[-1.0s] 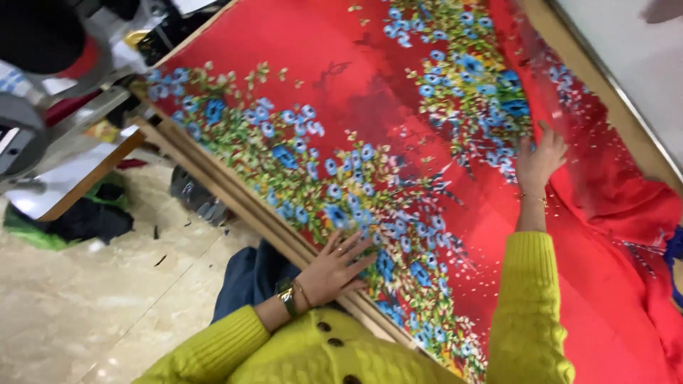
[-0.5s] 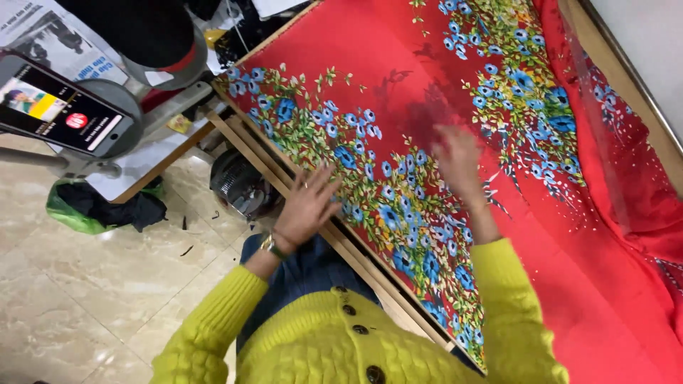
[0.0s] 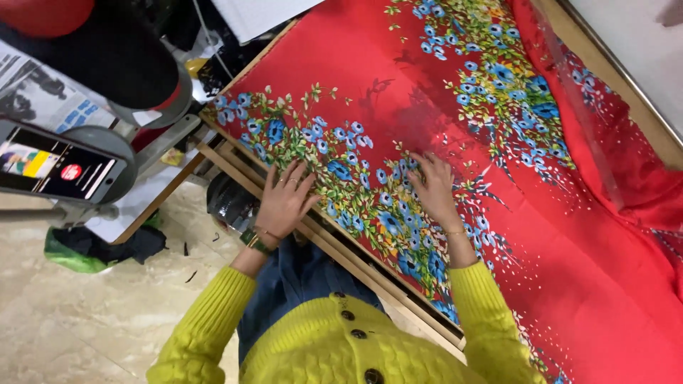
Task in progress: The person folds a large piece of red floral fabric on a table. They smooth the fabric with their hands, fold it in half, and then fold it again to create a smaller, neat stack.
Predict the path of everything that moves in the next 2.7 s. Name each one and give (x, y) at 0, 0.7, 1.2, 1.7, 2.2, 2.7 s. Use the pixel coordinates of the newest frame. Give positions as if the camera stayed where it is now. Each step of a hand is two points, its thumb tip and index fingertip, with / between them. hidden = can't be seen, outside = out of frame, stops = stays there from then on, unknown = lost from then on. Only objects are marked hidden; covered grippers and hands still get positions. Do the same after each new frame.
red floral fabric: (486, 183) (478, 175) (482, 170) (479, 148) (471, 140) (466, 138)
left hand: (324, 195)/(314, 175) (277, 182)/(279, 167) (295, 182)/(288, 174) (275, 172)/(261, 163) (261, 150)/(244, 136) (248, 131)/(233, 118)
right hand: (408, 172)/(410, 154) (419, 67)/(405, 52) (421, 66)/(406, 52) (403, 50)/(383, 35) (386, 36)/(367, 17) (372, 31)/(353, 4)

